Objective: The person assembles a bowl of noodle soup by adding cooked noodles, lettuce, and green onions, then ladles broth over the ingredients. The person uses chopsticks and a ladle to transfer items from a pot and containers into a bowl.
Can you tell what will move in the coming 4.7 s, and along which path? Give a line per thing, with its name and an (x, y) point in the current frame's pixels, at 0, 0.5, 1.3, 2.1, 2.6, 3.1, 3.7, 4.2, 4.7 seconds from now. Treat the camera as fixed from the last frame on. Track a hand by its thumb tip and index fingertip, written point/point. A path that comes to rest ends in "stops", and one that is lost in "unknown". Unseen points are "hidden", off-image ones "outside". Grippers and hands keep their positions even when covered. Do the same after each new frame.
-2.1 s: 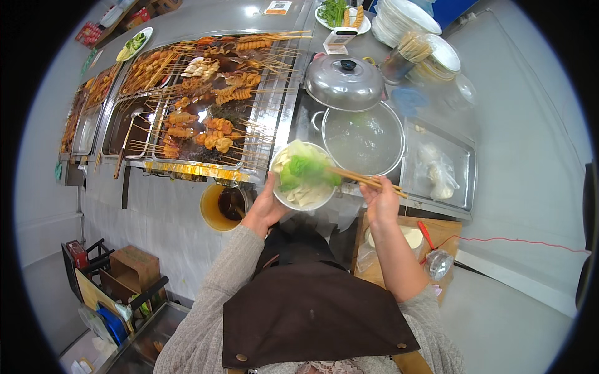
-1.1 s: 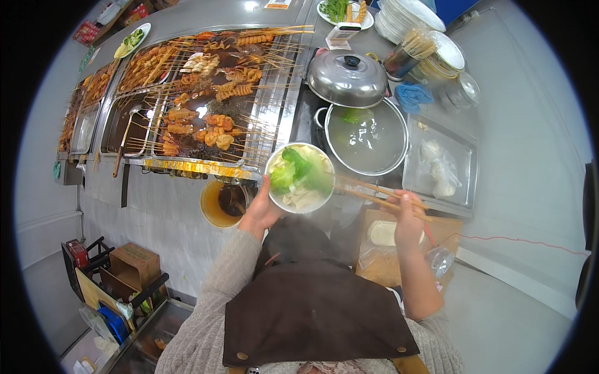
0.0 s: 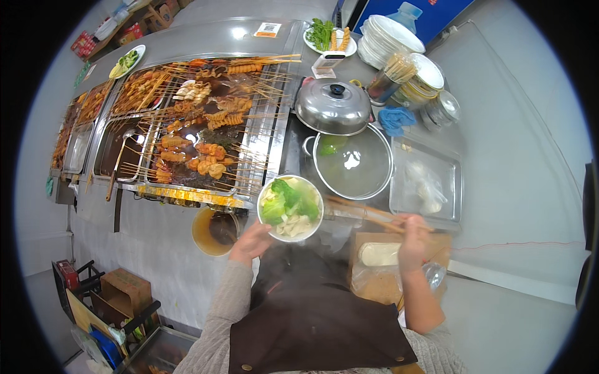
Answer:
white bowl of noodles: (290, 209) (289, 211) (296, 198) (288, 205) (291, 204) (285, 202) stops
long wooden chopsticks: (376, 215) (366, 151) (372, 188) (377, 189) (387, 189) (389, 171) (370, 185) (384, 182) (379, 189)
lettuce leaf: (331, 145) (333, 148) (339, 166) (298, 199) (301, 198) (293, 194) stops
left hand: (271, 226)/(280, 208) (268, 228)/(278, 211) (274, 216)/(283, 200) (266, 222)/(277, 205) (267, 221)/(279, 206) (261, 219)/(271, 205) stops
right hand: (409, 217)/(400, 213) (374, 148)/(370, 148) (409, 190)/(401, 190) (393, 182)/(387, 181) (409, 187)/(403, 187) (400, 167)/(395, 169) (399, 176)/(391, 177) (391, 172)/(386, 175) (401, 180)/(395, 183)

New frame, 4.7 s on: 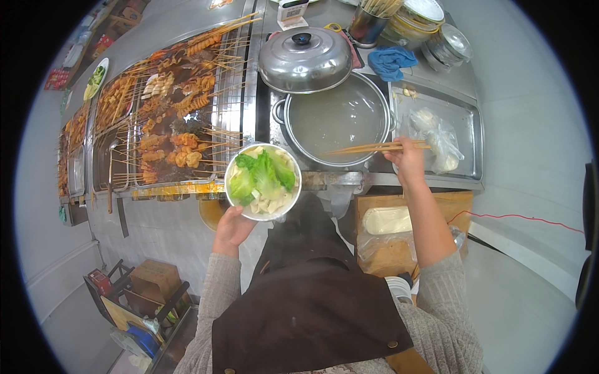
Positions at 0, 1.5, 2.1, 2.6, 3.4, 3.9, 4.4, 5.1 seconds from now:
white bowl of noodles: (263, 181) (252, 187) (210, 224) (203, 234) (199, 284) (219, 373) outside outside
long wooden chopsticks: (376, 148) (409, 150) (408, 159) (406, 167) (406, 167) hidden hidden hidden
steel pot lid: (305, 59) (305, 59) (300, 63) (335, 102) (345, 120) hidden hidden hidden
left hand: (240, 207)/(253, 186) (223, 215)/(242, 190) (196, 264)/(203, 233) (195, 275)/(198, 243) (207, 325)/(202, 298) outside/(226, 372) outside outside
right hand: (401, 137)/(395, 139) (422, 171)/(415, 166) (299, 40)/(313, 25) (334, 86)/(331, 72) (342, 109)/(336, 94) (195, 270)/(192, 265) outside (220, 362)/(216, 362)

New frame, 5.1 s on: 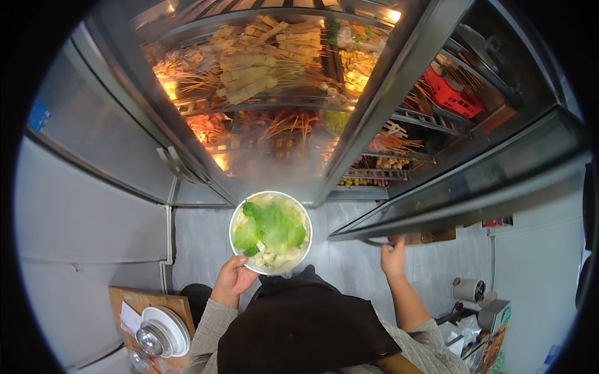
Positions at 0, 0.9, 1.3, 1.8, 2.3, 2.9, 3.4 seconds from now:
white bowl of noodles: (271, 233) (270, 236) (273, 232) (278, 234) (292, 218) (317, 216) (336, 229)
glass fridge door: (463, 187) (471, 206) stops
handful of chopped green onions: hidden hidden hidden hidden hidden (344, 208) (342, 236)
left hand: (244, 259)/(258, 238) (255, 263)/(260, 244) (257, 261)/(263, 243) (261, 258)/(269, 242) (270, 240)/(280, 225) (296, 230)/(308, 217) (314, 238)/(327, 227)
right hand: (386, 242)/(393, 236) (376, 118)/(378, 119) (375, 117)/(377, 119) (373, 114)/(374, 117) (377, 113)/(375, 116) (335, 205)/(338, 199) (357, 227)/(358, 218)

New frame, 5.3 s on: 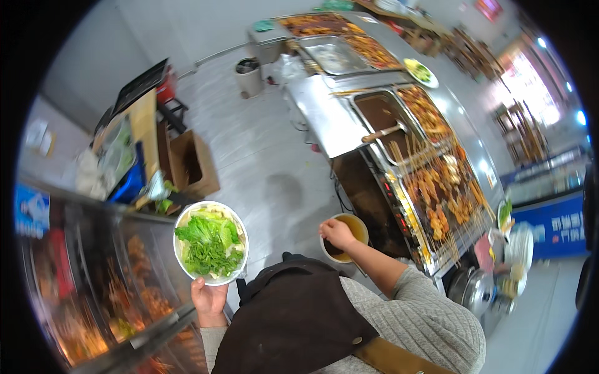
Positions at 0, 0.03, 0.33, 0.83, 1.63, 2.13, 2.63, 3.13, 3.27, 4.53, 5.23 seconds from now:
white bowl of noodles: (212, 243) (213, 233) (263, 161) (308, 116) (380, 141) (398, 156) (417, 163) (426, 167) (426, 167) (410, 159) (415, 163)
handful of chopped green onions: (210, 258) (210, 248) (254, 170) (298, 119) (369, 141) (390, 156) (411, 166) (420, 171) (422, 171) (402, 157) (408, 163)
metal ladle with wooden handle: (386, 132) (386, 132) (386, 132) (397, 133) (442, 206) (449, 203) (462, 190) (455, 180) (456, 179) (447, 207) (460, 190)
left hand: (202, 282)/(204, 254) (203, 270)/(206, 243) (237, 182)/(249, 166) (282, 113)/(296, 115) (357, 128)/(368, 137) (379, 143)/(386, 152) (400, 150)/(405, 159) (411, 155)/(416, 163) (413, 156)/(417, 162) (393, 146)/(398, 153) (398, 151)/(404, 158)
right hand: (320, 228)/(321, 232) (328, 222)/(327, 225) (366, 155)/(372, 158) (378, 141)/(389, 146) (430, 224)/(432, 227) (444, 223)/(441, 224) (465, 220)/(459, 220) (462, 216)/(454, 218) (458, 216)/(454, 216) (437, 228)/(439, 231) (464, 223)/(458, 224)

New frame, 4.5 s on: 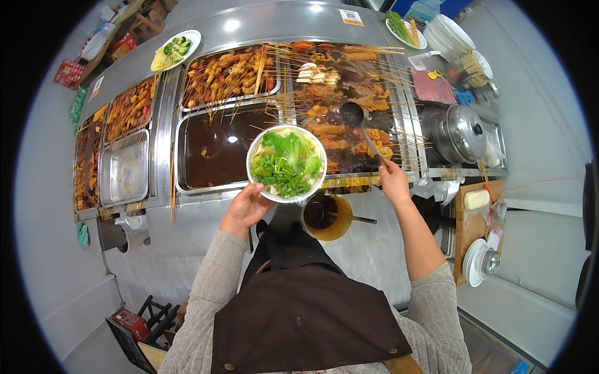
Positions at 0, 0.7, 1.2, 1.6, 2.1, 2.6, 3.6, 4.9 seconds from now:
white bowl of noodles: (286, 164) (295, 157) (301, 154) (298, 154) (287, 165) (207, 241) (129, 309) (77, 256)
handful of chopped green onions: (279, 174) (290, 168) (300, 171) (290, 166) (278, 178) (206, 258) (136, 319) (80, 267)
metal ladle with wooden handle: (368, 140) (375, 147) (356, 171) (359, 150) (371, 154) (236, 190) (143, 261) hidden
left hand: (260, 185)/(270, 174) (270, 177)/(280, 165) (276, 170)/(288, 161) (271, 174)/(282, 162) (256, 190)/(270, 176) (200, 277)/(207, 252) (139, 332)/(136, 314) (76, 277)/(80, 262)
right hand: (381, 166)/(383, 160) (416, 179)/(407, 175) (403, 210)/(396, 195) (414, 212)/(413, 188) (391, 202)/(388, 189) (277, 209)/(271, 190) (136, 297)/(134, 288) (111, 144)/(115, 141)

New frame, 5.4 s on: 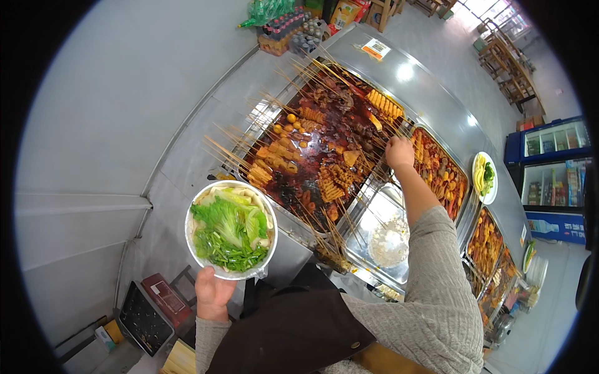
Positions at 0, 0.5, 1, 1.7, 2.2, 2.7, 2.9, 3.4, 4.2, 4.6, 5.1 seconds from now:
white bowl of noodles: (231, 230) (242, 227) (207, 253) (161, 313) (155, 337) (156, 345) (149, 345) (138, 332) (113, 307) (108, 305) (123, 320)
handful of chopped green onions: (229, 251) (237, 246) (207, 268) (166, 323) (162, 344) (165, 352) (158, 351) (145, 335) (117, 304) (112, 302) (127, 318)
meat skewer: (360, 129) (362, 142) (228, 242) (174, 313) (157, 337) (155, 347) (150, 342) (139, 329) (111, 303) (105, 301) (121, 316)
black rectangular tray: (145, 319) (145, 319) (145, 319) (145, 319) (145, 319) (145, 319) (145, 319) (145, 319) (187, 334) (184, 338) outside
left hand: (211, 269)/(219, 237) (218, 265)/(230, 236) (197, 289)/(206, 261) (167, 339)/(170, 319) (168, 358)/(163, 340) (169, 363)/(164, 350) (164, 361)/(160, 349) (149, 344)/(148, 335) (190, 309)/(193, 304) (190, 310)/(192, 308) (218, 342)/(219, 341)
right hand: (390, 143)/(392, 143) (388, 158)/(387, 161) (276, 258)/(272, 251) (202, 316)/(193, 316) (172, 336)/(167, 333) (151, 331)/(151, 327) (133, 324)/(136, 320) (127, 318)/(130, 319) (103, 294)/(106, 298) (98, 293)/(101, 297) (113, 308)/(116, 312)

